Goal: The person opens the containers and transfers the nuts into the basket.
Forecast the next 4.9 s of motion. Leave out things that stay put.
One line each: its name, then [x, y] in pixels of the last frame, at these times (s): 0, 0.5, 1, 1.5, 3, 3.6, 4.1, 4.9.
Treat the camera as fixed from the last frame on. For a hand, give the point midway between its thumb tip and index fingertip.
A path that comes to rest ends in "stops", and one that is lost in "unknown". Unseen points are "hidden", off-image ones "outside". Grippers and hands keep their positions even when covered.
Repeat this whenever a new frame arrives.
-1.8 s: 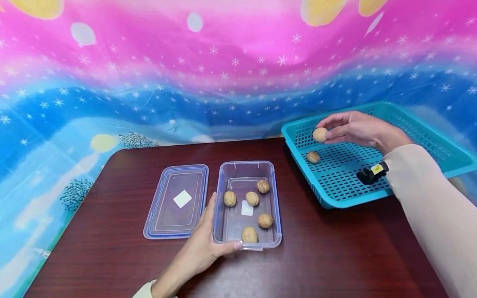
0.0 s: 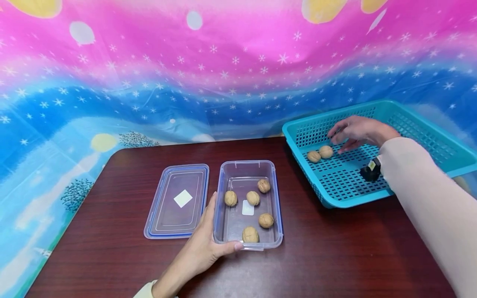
walnut: [250, 236] [250, 236] [250, 236] [250, 236] [238, 235] [232, 235] [231, 232] [286, 183]
right hand: [333, 137] [323, 124] [289, 162] [256, 207] [238, 233] [236, 239] [233, 236] [287, 185]

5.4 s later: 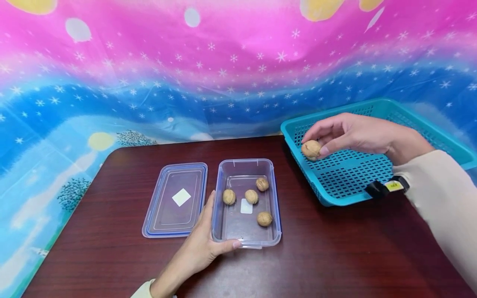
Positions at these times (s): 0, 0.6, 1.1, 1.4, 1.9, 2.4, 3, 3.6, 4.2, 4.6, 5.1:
walnut: [312, 149] [318, 154] [321, 166] stops
right hand: [315, 149] [321, 154] [323, 164] [323, 166] [323, 162] [325, 151] [296, 147] [262, 172] [239, 191] [234, 195] [230, 198]

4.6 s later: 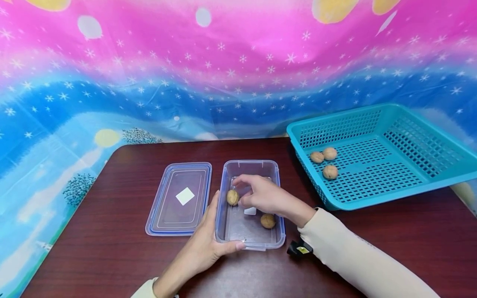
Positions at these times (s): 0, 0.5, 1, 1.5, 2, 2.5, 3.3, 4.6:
walnut: [233, 198] [233, 198] [232, 199] [230, 200] [238, 194] [275, 170] [338, 129] [343, 149]
right hand: [239, 196] [235, 198] [233, 200] [228, 200] [236, 194] [273, 169] [341, 126] [344, 146]

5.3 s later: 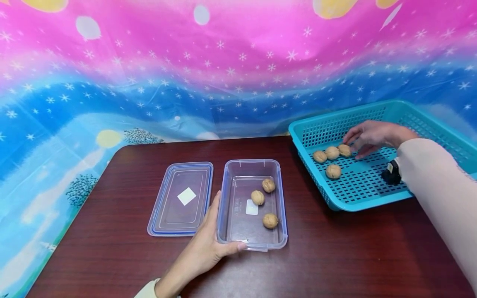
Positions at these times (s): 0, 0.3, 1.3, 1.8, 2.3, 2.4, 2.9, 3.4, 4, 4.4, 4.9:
walnut: [258, 198] [258, 198] [258, 198] [258, 198] [257, 198] [257, 197] [250, 199] [240, 201] [234, 201] stops
right hand: [351, 144] [355, 128] [281, 169] [262, 186] [255, 189] [255, 190] [251, 194] [246, 196] [240, 198] [238, 202] [232, 201]

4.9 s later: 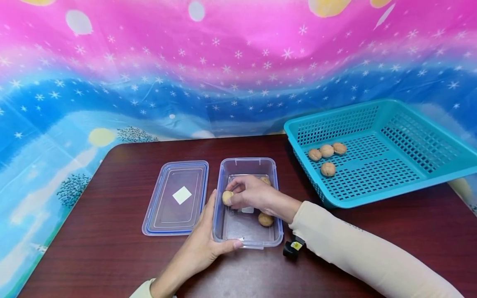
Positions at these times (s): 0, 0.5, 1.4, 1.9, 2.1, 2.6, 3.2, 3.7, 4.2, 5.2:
walnut: [228, 198] [230, 196] [286, 161] [326, 138] [332, 137] [341, 146] [345, 159] [342, 161] [342, 166] [342, 166]
right hand: [228, 199] [230, 197] [286, 159] [329, 135] [335, 135] [346, 144] [346, 158] [343, 160] [344, 156] [312, 147]

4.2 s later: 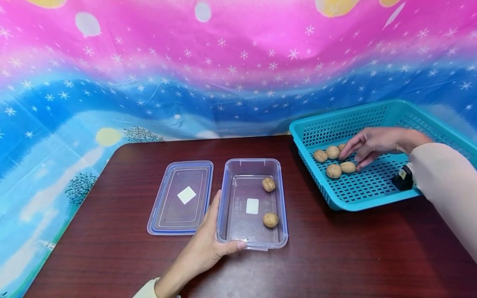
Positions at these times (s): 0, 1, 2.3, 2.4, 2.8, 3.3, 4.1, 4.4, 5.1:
walnut: [271, 220] [271, 220] [271, 220] [271, 220] [270, 227] [271, 233] [265, 236] [263, 236] [254, 235]
right hand: [351, 157] [317, 148] [247, 205] [247, 207] [245, 214] [245, 222] [253, 228] [256, 228] [256, 236]

